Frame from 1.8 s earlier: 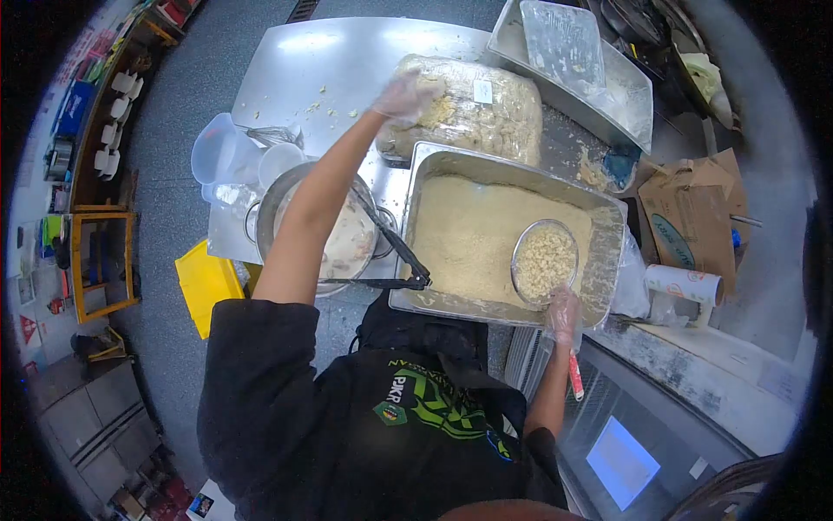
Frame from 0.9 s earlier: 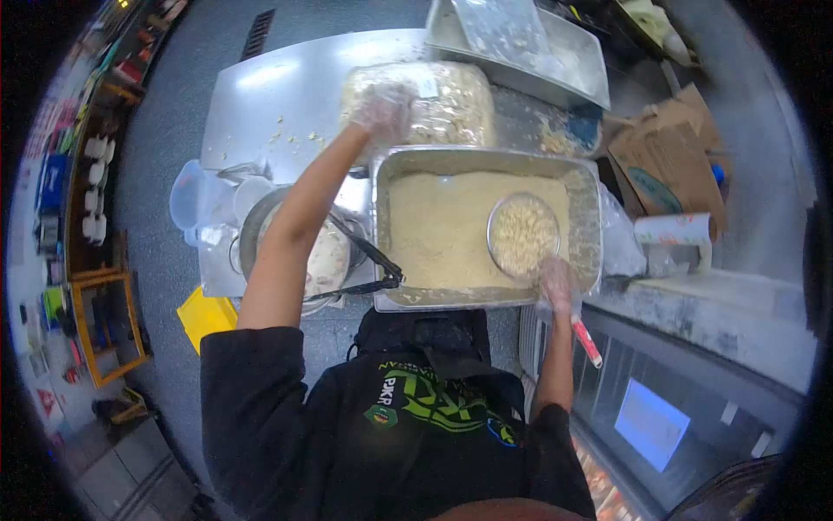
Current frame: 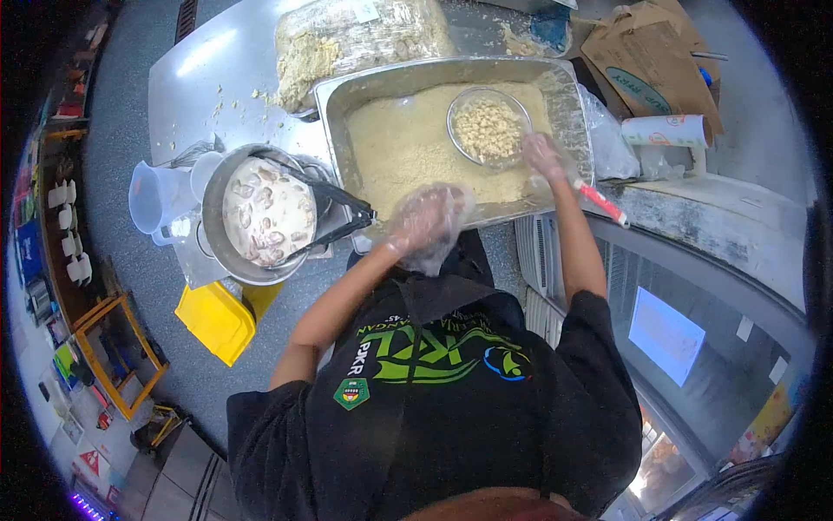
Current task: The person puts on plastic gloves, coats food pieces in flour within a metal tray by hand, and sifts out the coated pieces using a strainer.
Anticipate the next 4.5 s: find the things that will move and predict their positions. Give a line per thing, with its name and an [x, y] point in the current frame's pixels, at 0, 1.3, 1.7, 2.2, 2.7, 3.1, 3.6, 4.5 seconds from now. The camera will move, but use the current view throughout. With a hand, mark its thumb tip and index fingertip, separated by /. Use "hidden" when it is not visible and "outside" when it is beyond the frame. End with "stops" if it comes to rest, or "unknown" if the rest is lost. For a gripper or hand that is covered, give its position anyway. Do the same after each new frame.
round metal strainer with red handle: [489, 128] [516, 120] [516, 120] [516, 120] [480, 133] [480, 150] [498, 138] [507, 137]
left hand: [455, 208]/[449, 198] [490, 130]/[481, 130] [464, 177]/[461, 176] [458, 141]/[451, 134] [426, 120]/[457, 124] [435, 129]/[465, 129] [444, 136]/[475, 147] [441, 137]/[450, 142]
right hand: [524, 145]/[522, 138] [518, 132]/[504, 132] [503, 182]/[505, 184] [516, 134]/[518, 138] [507, 150]/[509, 154] [513, 166]/[518, 168] [524, 169]/[525, 169] [536, 178]/[538, 173]

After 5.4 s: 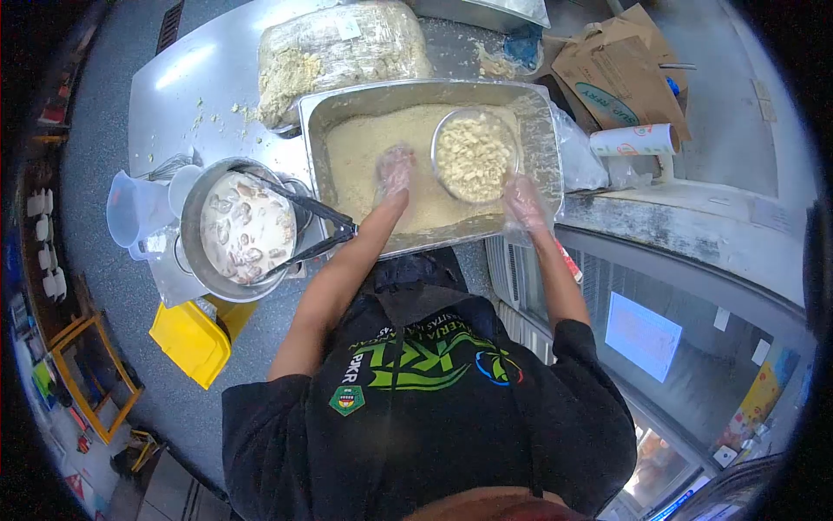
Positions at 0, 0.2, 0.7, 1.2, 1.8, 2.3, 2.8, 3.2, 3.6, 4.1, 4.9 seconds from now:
round metal strainer with red handle: [475, 156] [482, 150] [490, 144] [477, 150] [473, 126] [481, 135] [486, 146] [502, 153] [519, 220] [460, 316] [424, 225]
left hand: [407, 157]/[406, 153] [400, 155]/[394, 147] [421, 142]/[414, 129] [450, 132]/[456, 109] [408, 132]/[414, 132] [377, 154]/[370, 147] [380, 157]/[379, 148] [448, 171]/[447, 157] [434, 247]/[423, 228] [375, 251]/[362, 246] [390, 256]/[379, 255]
right hand: [507, 183]/[511, 180] [511, 182]/[515, 179] [510, 179]/[513, 173] [493, 175]/[494, 171] [495, 162]/[498, 162] [509, 173]/[510, 165] [514, 189]/[515, 176] [523, 197]/[520, 187] [533, 239]/[534, 235] [455, 318]/[454, 320] [407, 219]/[413, 210]

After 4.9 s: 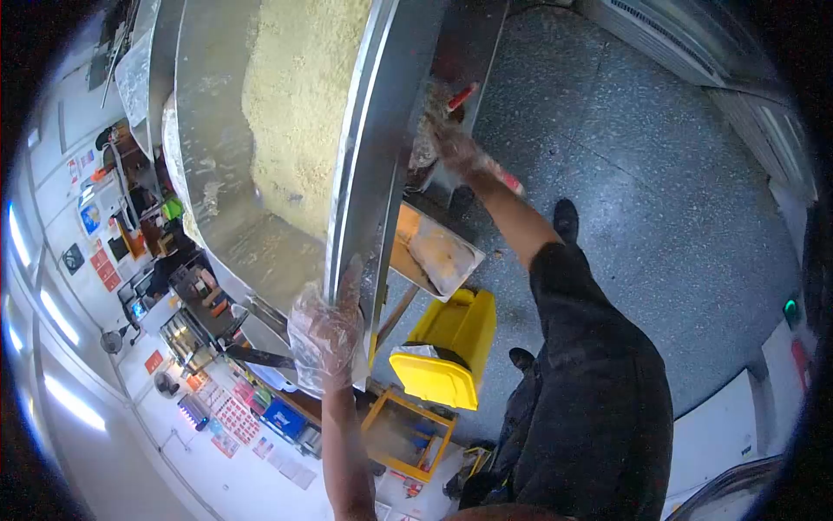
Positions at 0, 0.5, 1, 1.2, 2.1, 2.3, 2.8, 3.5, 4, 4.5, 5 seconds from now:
round metal strainer with red handle: [427, 137] [668, 154] hidden [111, 180] [67, 203] stops
left hand: [351, 279]/[338, 291] [340, 301]/[325, 300] [239, 298]/[234, 270] [196, 215]/[198, 206] [174, 59]/[181, 59] [170, 124]/[181, 121] [197, 157]/[209, 151] [231, 127]/[241, 126] [298, 136]/[309, 122] [272, 159]/[264, 149] [206, 145]/[230, 127]
right hand: [439, 139]/[433, 122] [677, 204]/[680, 187] [198, 14]/outside [292, 44]/[313, 27] [163, 55]/[187, 39] [144, 68]/[167, 53] [264, 8]/[245, 2] [246, 48]/[270, 48] [268, 114]/[293, 87] [221, 62]/[245, 41] [243, 82]/[261, 87]

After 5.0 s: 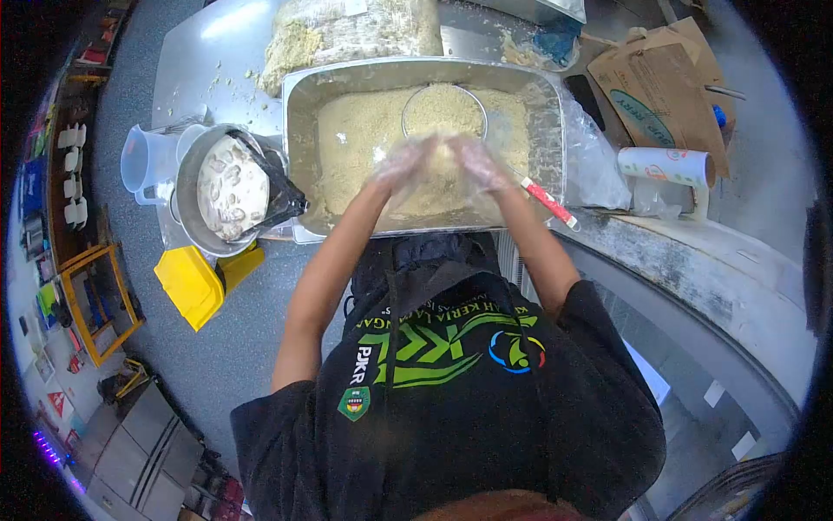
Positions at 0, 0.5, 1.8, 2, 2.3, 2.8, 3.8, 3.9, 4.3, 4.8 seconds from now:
round metal strainer with red handle: [444, 117] [440, 124] [450, 143] [448, 145] [462, 135] [457, 133] [454, 148] [470, 133] [451, 153] [457, 150]
left hand: [431, 148]/[430, 141] [384, 131]/[397, 139] [403, 131]/[424, 136] [402, 137]/[418, 135] [404, 140]/[424, 135] [398, 136]/[417, 129] [403, 139]/[419, 131] [404, 135]/[425, 137] [405, 140]/[421, 133] [412, 152]/[423, 132]
right hand: [457, 147]/[448, 144] [476, 155]/[480, 151] [501, 168]/[499, 158] [502, 164]/[502, 159] [508, 157]/[506, 152] [501, 160]/[498, 152] [503, 166]/[501, 159] [506, 165]/[506, 161] [503, 163]/[504, 164] [508, 170]/[505, 161]

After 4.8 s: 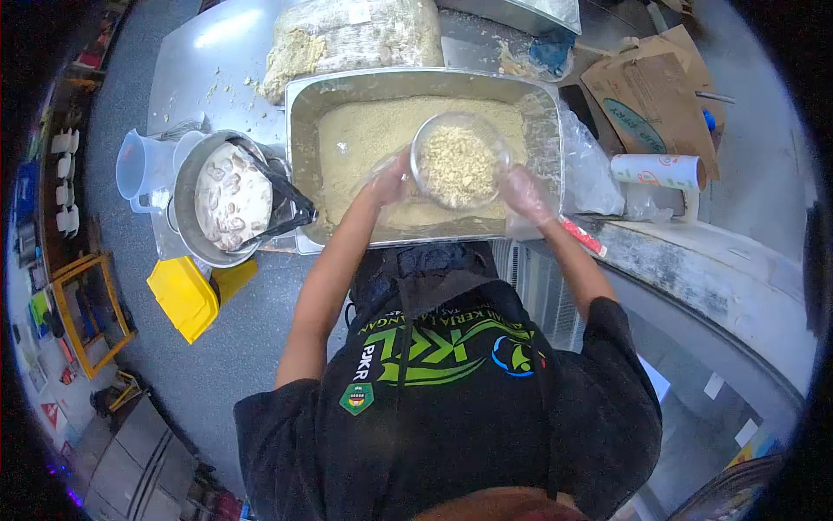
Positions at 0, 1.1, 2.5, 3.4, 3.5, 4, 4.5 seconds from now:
round metal strainer with red handle: [459, 160] [468, 167] [454, 134] stops
left hand: [419, 161]/[429, 142] [391, 137]/[401, 138] [447, 171]/[444, 167] [440, 194]/[433, 182] [430, 184]/[417, 171] [437, 189]/[436, 189] [406, 144]/[402, 143]
right hand: [509, 179]/[506, 170] [512, 178]/[511, 176] [460, 167]/[453, 173] [500, 152]/[505, 138] [498, 187]/[498, 177] [446, 192]/[446, 193] [492, 136]/[495, 140]

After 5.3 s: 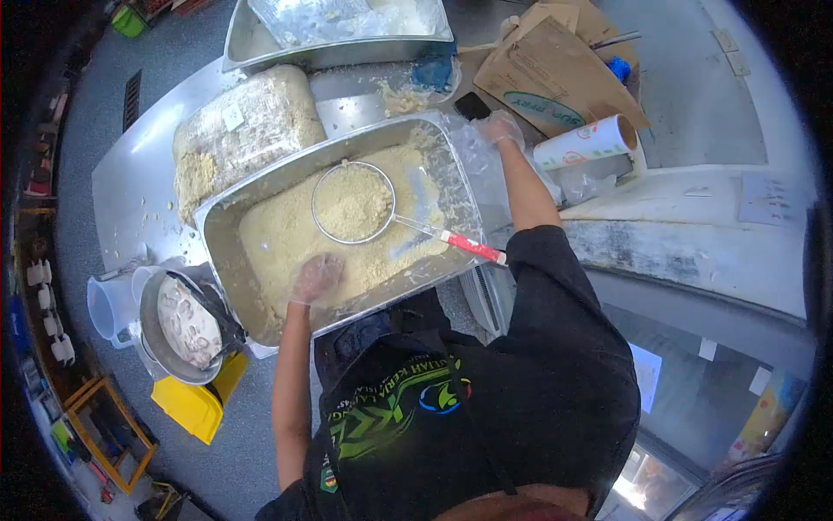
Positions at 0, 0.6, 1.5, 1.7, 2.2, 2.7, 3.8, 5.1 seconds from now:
round metal strainer with red handle: [354, 202] [354, 202] [344, 216] [348, 212] [350, 220] [351, 219] [354, 213] [350, 230]
left hand: [341, 269]/[335, 269] [322, 249]/[317, 250] [285, 235]/[320, 227] [283, 236]/[315, 224] [289, 240]/[322, 233] [293, 241]/[318, 230] [302, 238]/[322, 231] [322, 256]/[321, 241]
right hand: [483, 120]/[497, 113] [438, 153]/[442, 155] [392, 235]/[388, 231] [397, 240]/[396, 234] [401, 229]/[406, 228] [408, 236]/[401, 221] [411, 231]/[404, 219] [405, 238]/[402, 232]

